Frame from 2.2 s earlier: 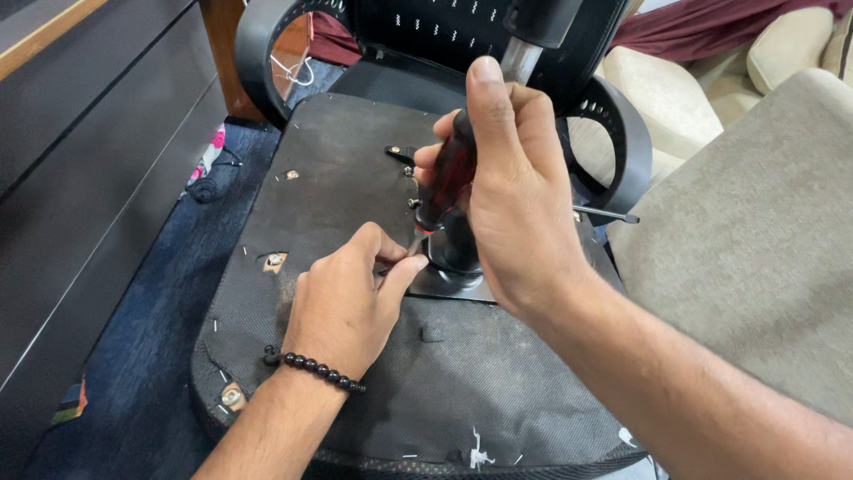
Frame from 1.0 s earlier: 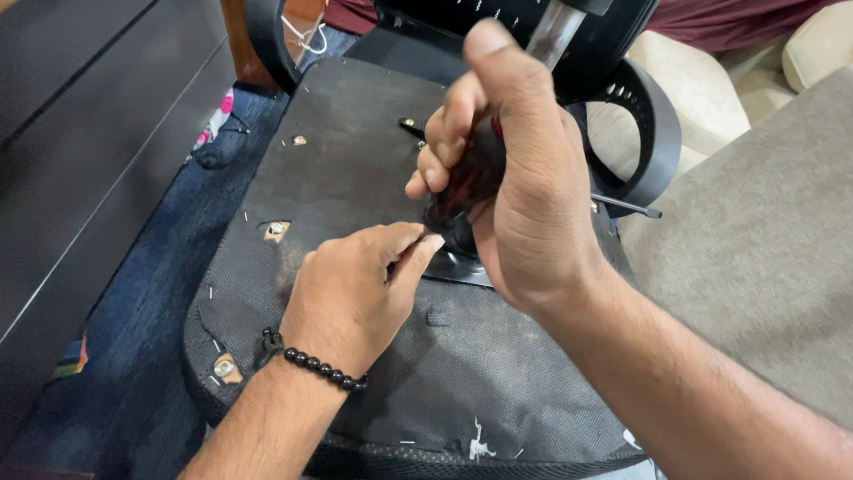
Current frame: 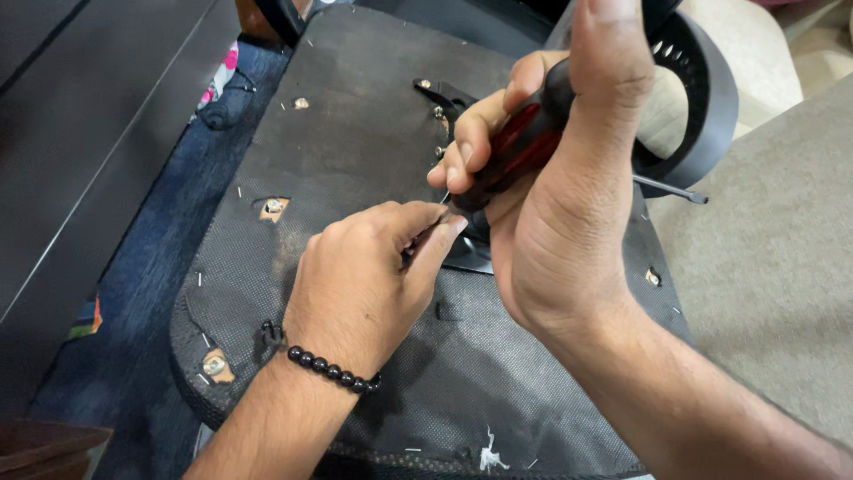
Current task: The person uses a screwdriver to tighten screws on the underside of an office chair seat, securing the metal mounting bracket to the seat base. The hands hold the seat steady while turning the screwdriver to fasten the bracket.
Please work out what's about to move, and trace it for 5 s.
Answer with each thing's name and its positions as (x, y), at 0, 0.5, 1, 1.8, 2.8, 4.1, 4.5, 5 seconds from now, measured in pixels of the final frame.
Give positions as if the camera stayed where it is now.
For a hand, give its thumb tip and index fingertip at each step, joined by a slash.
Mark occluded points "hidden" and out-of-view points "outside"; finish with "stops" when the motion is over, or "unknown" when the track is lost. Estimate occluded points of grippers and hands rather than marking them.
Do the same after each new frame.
red and black screwdriver: (507, 157) (501, 154) (505, 145) (497, 152) (499, 148) (488, 148) (476, 136) (490, 150)
right hand: (631, 101)/(515, 122) (611, 160)/(509, 142) (605, 172)/(507, 147) (604, 164)/(512, 152) (583, 151)/(504, 158) (597, 167)/(515, 168) (615, 153)/(527, 163) (677, 172)/(558, 184)

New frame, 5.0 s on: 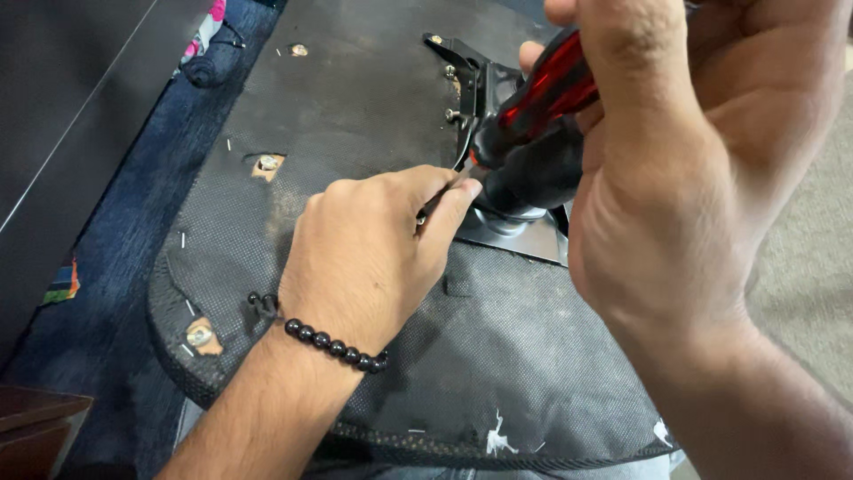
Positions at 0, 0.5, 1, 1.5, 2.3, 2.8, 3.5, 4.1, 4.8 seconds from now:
red and black screwdriver: (533, 100) (537, 89) (499, 79) (524, 85) (523, 104) (582, 106) (536, 130) (549, 91) (536, 93)
left hand: (467, 189)/(452, 190) (472, 185)/(462, 187) (469, 174)/(441, 208) (477, 172)/(446, 196) (477, 181)/(452, 201) (482, 200)/(445, 205) (499, 197)/(448, 215) (462, 191)/(441, 195) (457, 185)/(448, 182)
right hand: (819, 104)/(615, 140) (774, 58)/(588, 116) (772, 47)/(593, 114) (704, 42)/(562, 119) (685, 49)/(552, 125) outside/(584, 122) outside/(569, 134) outside/(541, 50) outside/(536, 33)

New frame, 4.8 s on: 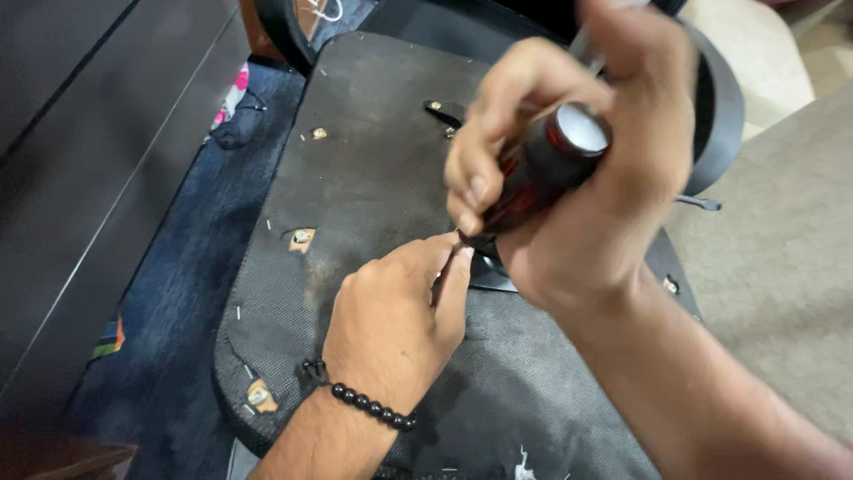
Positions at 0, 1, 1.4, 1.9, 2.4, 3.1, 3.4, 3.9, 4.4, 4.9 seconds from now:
red and black screwdriver: (522, 189) (561, 209) (498, 174) (533, 196) (535, 208) (539, 208) (548, 227) (531, 212) (516, 185) (556, 177)
left hand: (465, 253)/(457, 246) (500, 248)/(482, 237) (507, 193)/(493, 243) (513, 204)/(505, 235) (503, 201)/(492, 265) (511, 233)/(495, 223) (516, 241)/(500, 248) (497, 242)/(492, 236) (479, 232)/(479, 245) (499, 239)/(484, 252)
right hand: (605, 52)/(516, 166) (565, 75)/(530, 158) (599, 75)/(552, 147) (598, 86)/(542, 151) (613, 88)/(539, 146) (623, 135)/(516, 158) (644, 192)/(485, 160) (615, 230)/(480, 171) (683, 201)/(512, 203) (689, 111)/(557, 219)

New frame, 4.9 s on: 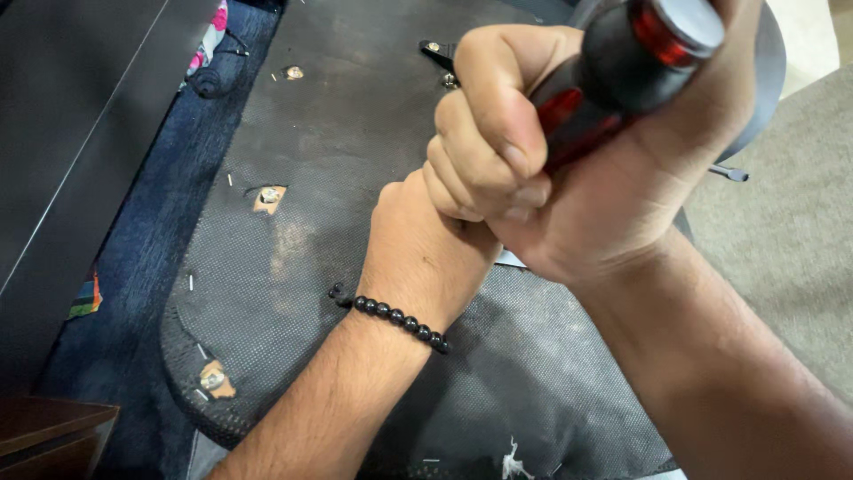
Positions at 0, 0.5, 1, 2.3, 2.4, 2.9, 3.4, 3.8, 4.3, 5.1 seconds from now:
red and black screwdriver: (570, 120) (568, 97) (599, 103) (511, 105) (499, 107) (562, 118) (559, 102) (528, 116) (488, 155) (521, 135)
left hand: (497, 198)/(479, 213) (496, 188)/(477, 208) (490, 192)/(481, 211) (470, 165)/(467, 183) (471, 164)/(462, 207) (484, 176)/(469, 203) (479, 170)/(461, 217) (477, 162)/(461, 216) (469, 157)/(464, 189) (480, 186)/(475, 200)
right hand: (757, 25)/(569, 170) (746, 14)/(562, 157) (789, 102)/(574, 174) outside/(568, 206) outside/(558, 187) outside/(580, 134) (763, 50)/(537, 144) (615, 33)/(503, 129) (589, 127)/(456, 116) (727, 124)/(501, 137)

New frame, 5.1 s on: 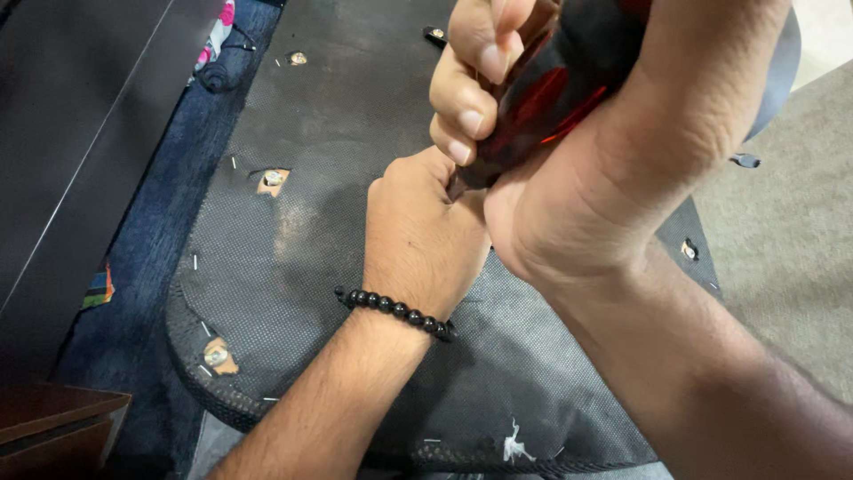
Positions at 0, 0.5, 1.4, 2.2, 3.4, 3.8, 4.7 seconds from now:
red and black screwdriver: (536, 109) (554, 125) (586, 87) (478, 167) (523, 120) (574, 85) (609, 154)
left hand: (490, 169)/(484, 184) (490, 179)/(482, 189) (493, 187)/(479, 196) (504, 170)/(478, 194) (496, 166)/(504, 179) (480, 176)/(486, 188) (552, 206)/(537, 141)
right hand: (770, 71)/(516, 108) (779, 85)/(517, 116) outside/(572, 115) (808, 99)/(601, 124) outside/(535, 33) (509, 26)/(520, 97) outside/(807, 63)

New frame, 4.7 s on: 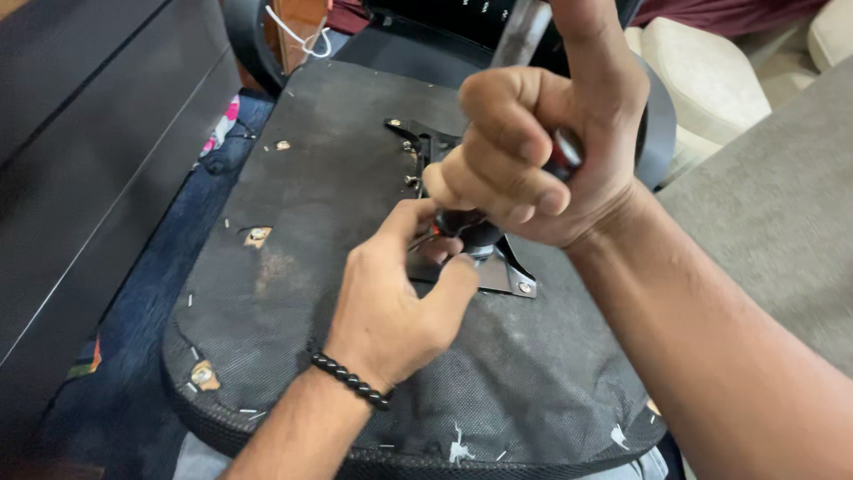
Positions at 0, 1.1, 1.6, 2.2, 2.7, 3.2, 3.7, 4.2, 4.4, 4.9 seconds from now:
red and black screwdriver: (473, 217) (462, 197) (446, 205) (429, 215) (445, 200) (517, 192) (438, 193) (422, 238) (417, 231) (467, 185)
left hand: (465, 252)/(454, 209) (479, 244)/(481, 215) (484, 217)/(470, 229) (472, 205)/(459, 231) (476, 205)/(465, 193) (474, 223)/(465, 208) (474, 208)/(458, 209) (469, 216)/(473, 226) (486, 235)/(470, 249) (465, 215)/(456, 248)
right hand: outside/(553, 165) (350, 47)/(419, 185) (392, 87)/(406, 122) (423, 51)/(443, 139) (484, 92)/(448, 168) (512, 64)/(475, 145) (408, 51)/(416, 117) (452, 80)/(394, 80) (456, 46)/(379, 51) (392, 148)/(419, 144)

